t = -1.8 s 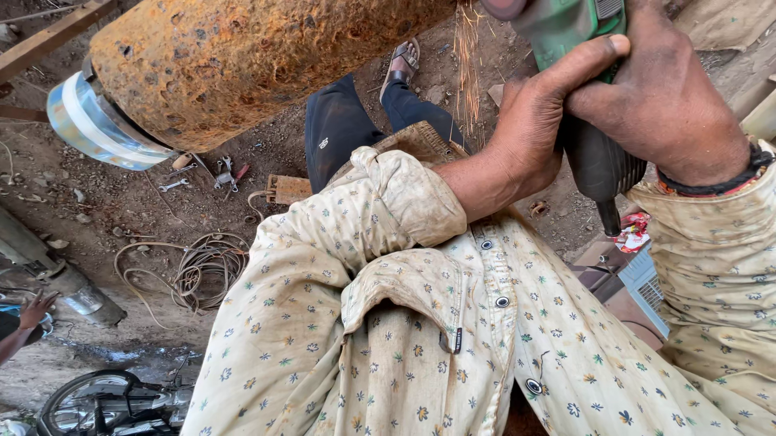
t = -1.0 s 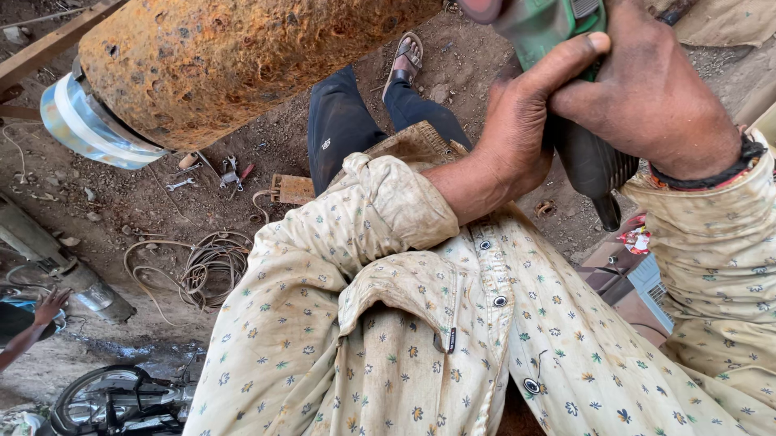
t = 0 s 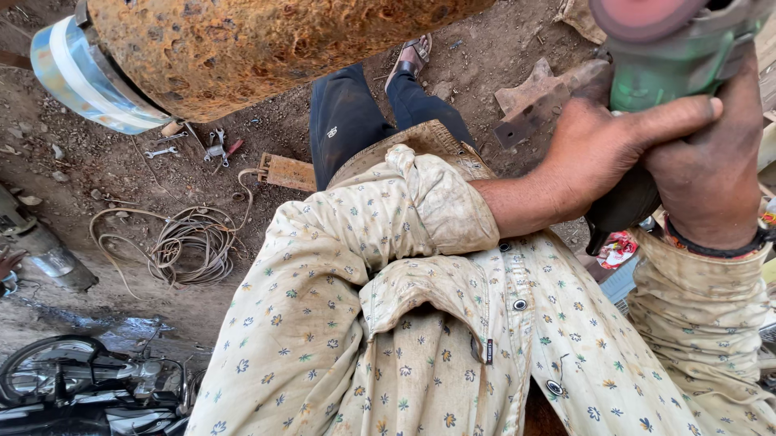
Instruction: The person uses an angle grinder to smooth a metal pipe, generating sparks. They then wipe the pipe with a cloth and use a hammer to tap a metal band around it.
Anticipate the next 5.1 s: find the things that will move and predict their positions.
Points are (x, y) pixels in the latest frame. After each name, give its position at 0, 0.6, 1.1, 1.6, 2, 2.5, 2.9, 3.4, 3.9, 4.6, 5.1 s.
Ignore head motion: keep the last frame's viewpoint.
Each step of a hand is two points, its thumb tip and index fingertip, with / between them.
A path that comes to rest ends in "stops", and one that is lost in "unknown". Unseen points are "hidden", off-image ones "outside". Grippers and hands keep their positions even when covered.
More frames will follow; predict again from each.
green angle grinder: (661, 91) (653, 92) (669, 124) (653, 172) (652, 256) (673, 279) outside outside outside outside (749, 116)
left hand: (703, 114)/(668, 87) (678, 140)/(641, 73) (698, 171)/(638, 107) (453, 132)/(438, 68) (317, 150)/(294, 112) (399, 84)/(390, 28) (770, 81)/outside outside outside outside outside
right hand: (642, 117)/(687, 64) (613, 113)/(686, 78) (680, 145)/(725, 113) (636, 189)/(654, 153) (644, 258)/(652, 247) (668, 278)/(663, 270) outside outside outside outside (753, 123)/(731, 117)

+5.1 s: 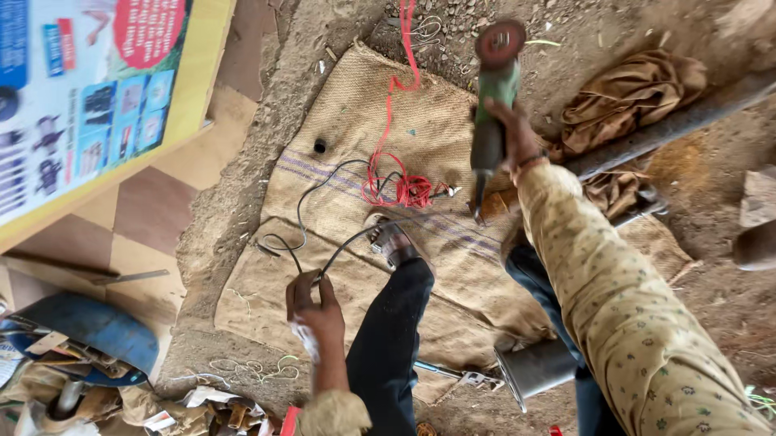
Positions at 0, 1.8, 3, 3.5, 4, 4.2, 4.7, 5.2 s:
green angle grinder: (495, 103) (446, 13) stops
brown cloth rag: (628, 99) outside outside outside outside outside outside outside
left hand: (321, 237)/(312, 231) (514, 422)/(497, 374) outside outside outside outside outside outside
right hand: (461, 58)/(467, 49) outside outside outside outside outside outside unknown

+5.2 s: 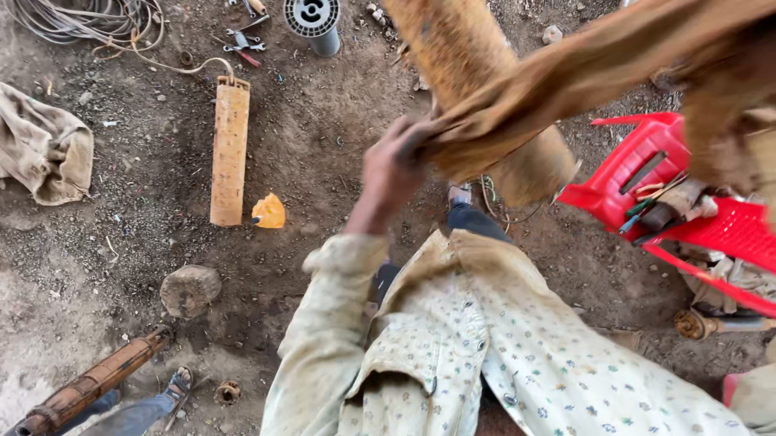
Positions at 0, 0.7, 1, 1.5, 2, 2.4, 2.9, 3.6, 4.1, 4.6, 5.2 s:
brown cloth rag: (594, 70) (513, 160) (509, 187) (596, 170) (582, 99) (560, 140) (543, 156) (544, 165) (541, 180) (526, 187) (522, 168)
left hand: (435, 149)/(440, 131) (438, 204)/(435, 204) (428, 207)/(429, 201) (415, 222)/(404, 214) (488, 224)/(462, 210) (522, 225)/(532, 176) (457, 182)/(463, 162) (457, 193)/(461, 167) (475, 211)/(493, 183) (449, 204)/(445, 183) (443, 192)/(444, 169)

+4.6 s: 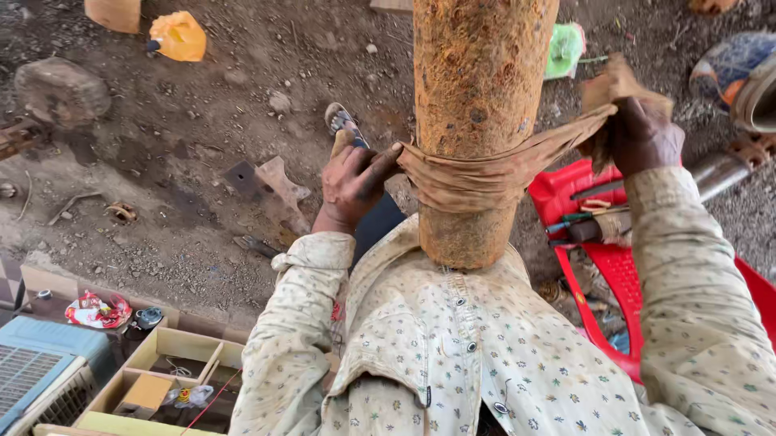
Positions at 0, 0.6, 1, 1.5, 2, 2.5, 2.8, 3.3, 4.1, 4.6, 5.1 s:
brown cloth rag: (491, 176) (501, 150) (508, 156) (484, 154) (775, 170) (610, 167) (614, 142) (582, 176) (522, 173) (509, 167) (539, 176)
large rusty metal pipe with band: (479, 91) (479, 91) (479, 91) (479, 91) (479, 91) (488, 107) (483, 104) (473, 98) stops
left hand: (396, 161)/(399, 140) (394, 145)/(405, 123) (408, 129)/(415, 104) (401, 146)/(388, 128) (301, 181)/(297, 169) (438, 209)/(469, 181) (462, 237)/(433, 183) (454, 287)/(399, 204) (412, 143)/(412, 140) (433, 166)/(435, 155) (428, 164)/(428, 154)
right hand: (605, 107)/(609, 105) (582, 132)/(583, 122) (582, 131)/(582, 113) (565, 140)/(569, 133) (699, 204)/(692, 188) (674, 136)/(654, 108) (639, 131)/(621, 83) (531, 250)/(504, 208) (628, 175)/(627, 160) (661, 156)/(674, 159) (678, 166)/(679, 155)

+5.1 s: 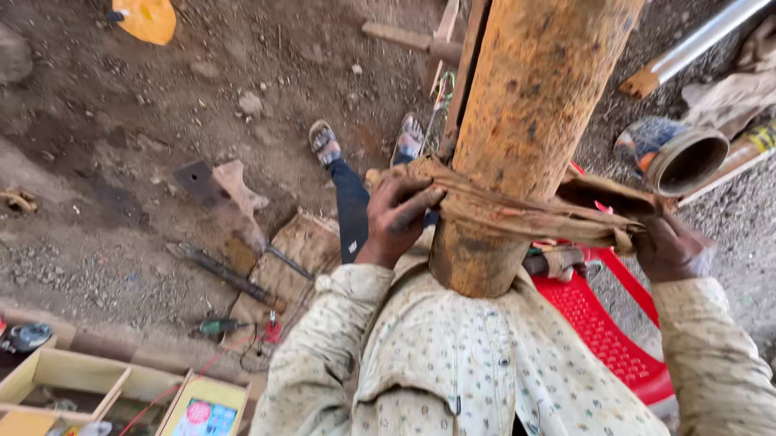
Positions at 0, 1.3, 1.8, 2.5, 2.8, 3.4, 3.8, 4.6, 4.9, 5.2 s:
brown cloth rag: (527, 216) (507, 292) (536, 260) (583, 226) (516, 240) (502, 224) (496, 241) (532, 292) (572, 246) (461, 211)
large rusty metal pipe with band: (527, 121) (527, 121) (527, 121) (472, 169) (463, 176) (465, 173) (444, 167) (520, 138) stops
left hand: (433, 192)/(439, 183) (427, 309)/(441, 284) (524, 348)/(542, 324) (468, 273)/(411, 204) (452, 272)/(416, 204) (459, 284)/(400, 193) (417, 249)/(428, 196) (481, 351)/(546, 323) (430, 300)/(465, 276) (413, 251)/(441, 230)
right hand: (631, 220)/(633, 211) (638, 245)/(647, 252) (547, 312)/(530, 238) (559, 238)/(583, 219) (527, 255)/(521, 239) (492, 256)/(483, 232) (481, 304)/(479, 286) (584, 400)/(554, 363) (571, 262)/(583, 227) (480, 172)/(485, 153)

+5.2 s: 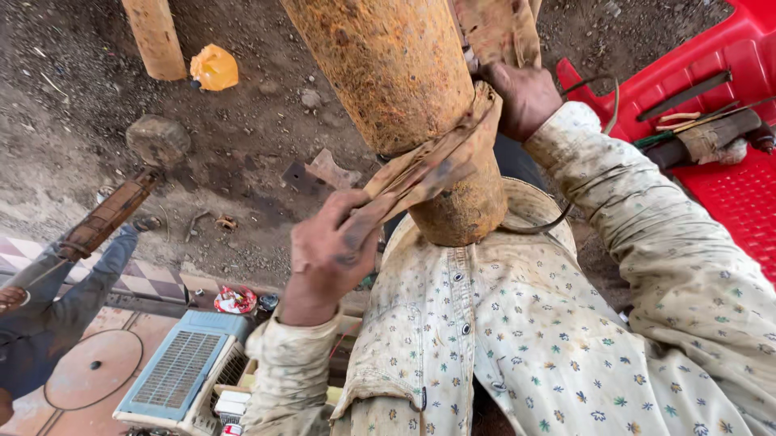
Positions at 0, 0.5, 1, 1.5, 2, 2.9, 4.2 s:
brown cloth rag: (443, 151) (447, 152) (443, 137) (497, 83) (545, 90) (566, 97) (451, 127)
large rusty metal pipe with band: (400, 91) (400, 91) (400, 91) (400, 91) (404, 111) (447, 108) (426, 95)
left hand: (380, 216)/(384, 193) (343, 183)/(349, 158) (382, 179)/(376, 172) (378, 165)/(371, 162) (446, 221)/(404, 170) (431, 192)/(421, 125) (363, 170)/(359, 167)
right hand: (482, 88)/(474, 65) (477, 115)/(471, 95) (446, 105)/(437, 95) (461, 97)/(455, 96) (490, 134)/(484, 129) (570, 137)/(563, 99) (529, 64)/(517, 61)

